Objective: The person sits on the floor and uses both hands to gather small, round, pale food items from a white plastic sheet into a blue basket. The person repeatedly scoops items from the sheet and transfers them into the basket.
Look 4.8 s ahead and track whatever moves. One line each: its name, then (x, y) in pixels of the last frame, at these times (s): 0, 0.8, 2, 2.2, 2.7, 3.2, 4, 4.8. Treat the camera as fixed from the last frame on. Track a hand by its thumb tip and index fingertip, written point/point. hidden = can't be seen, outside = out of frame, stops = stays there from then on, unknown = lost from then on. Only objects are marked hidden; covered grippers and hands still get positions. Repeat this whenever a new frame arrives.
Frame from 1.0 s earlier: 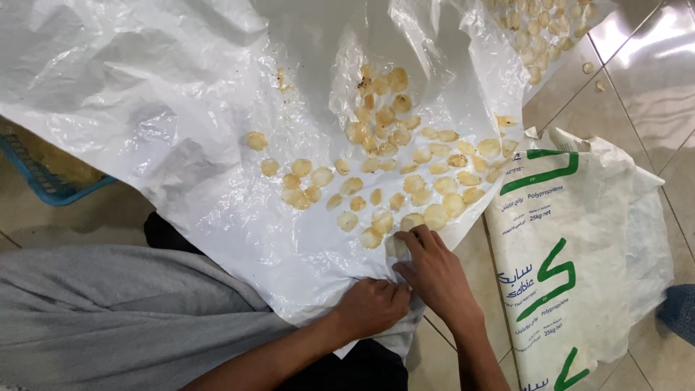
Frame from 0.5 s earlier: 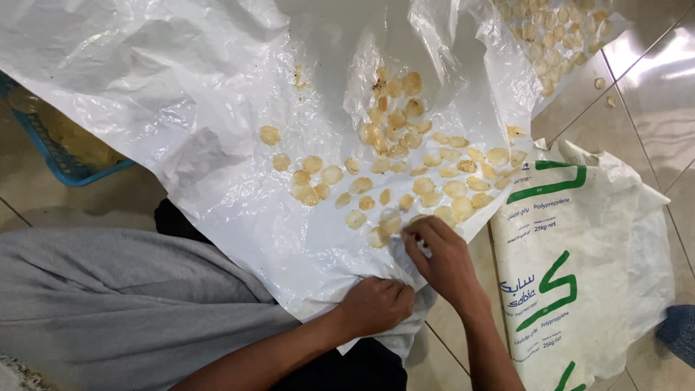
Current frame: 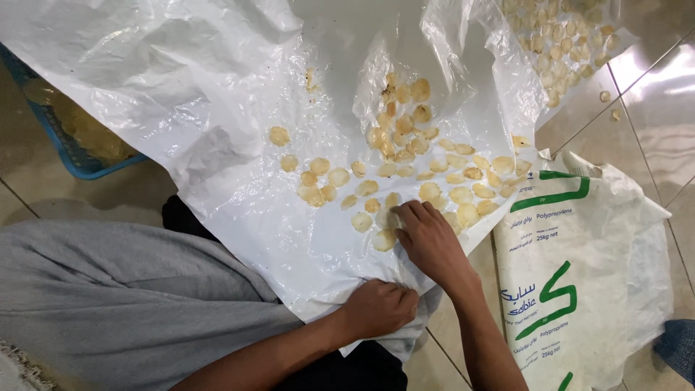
handful of round pale yellow chips: (400, 219) (401, 227) (396, 207) (386, 197) (367, 194) (368, 192) (372, 194) (388, 155)
right hand: (399, 232)/(395, 212) (404, 223)/(405, 225) (395, 207)/(400, 206) (376, 193)/(381, 187) (357, 202)/(366, 196) (357, 187)/(377, 194) (368, 202)/(376, 189) (395, 145)/(392, 149)

